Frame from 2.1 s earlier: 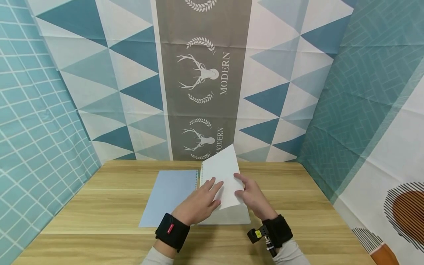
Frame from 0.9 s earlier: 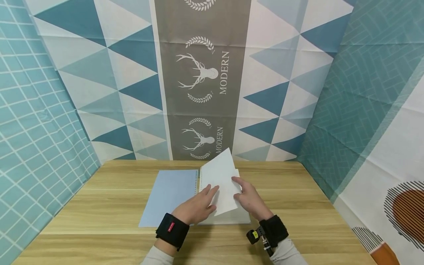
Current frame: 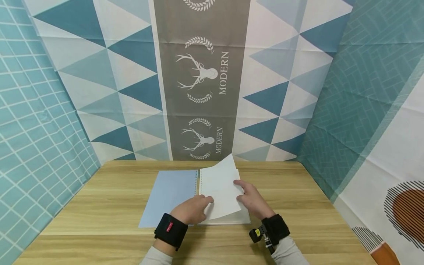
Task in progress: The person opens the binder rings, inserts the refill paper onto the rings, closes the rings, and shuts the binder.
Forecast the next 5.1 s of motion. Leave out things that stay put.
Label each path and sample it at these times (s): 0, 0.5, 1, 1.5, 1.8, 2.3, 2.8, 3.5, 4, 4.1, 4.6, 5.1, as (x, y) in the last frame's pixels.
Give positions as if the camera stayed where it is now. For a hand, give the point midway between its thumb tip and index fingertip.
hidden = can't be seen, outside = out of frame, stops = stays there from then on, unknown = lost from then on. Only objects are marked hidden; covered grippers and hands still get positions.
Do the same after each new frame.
light blue ring binder: (198, 196) (198, 196) (198, 196) (198, 196) (198, 196) (198, 195) (214, 195) (223, 196) stops
white refill paper: (219, 189) (221, 191) (222, 192) (222, 195) (222, 195) (222, 195) (238, 194) (247, 196) stops
left hand: (205, 212) (204, 214) (203, 214) (202, 209) (194, 208) (191, 211) (209, 214) (220, 217) stops
right hand: (233, 191) (234, 193) (236, 197) (231, 193) (212, 207) (214, 219) (232, 214) (236, 215) (226, 218) stops

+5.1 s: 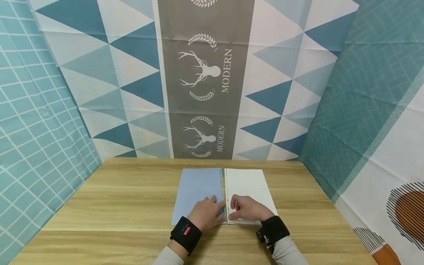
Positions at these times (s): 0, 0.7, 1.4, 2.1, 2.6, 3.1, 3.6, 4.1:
left hand: (222, 214) (223, 216) (220, 216) (221, 218) (221, 190) (220, 186) stops
right hand: (227, 216) (226, 216) (226, 214) (225, 216) (223, 194) (221, 185) stops

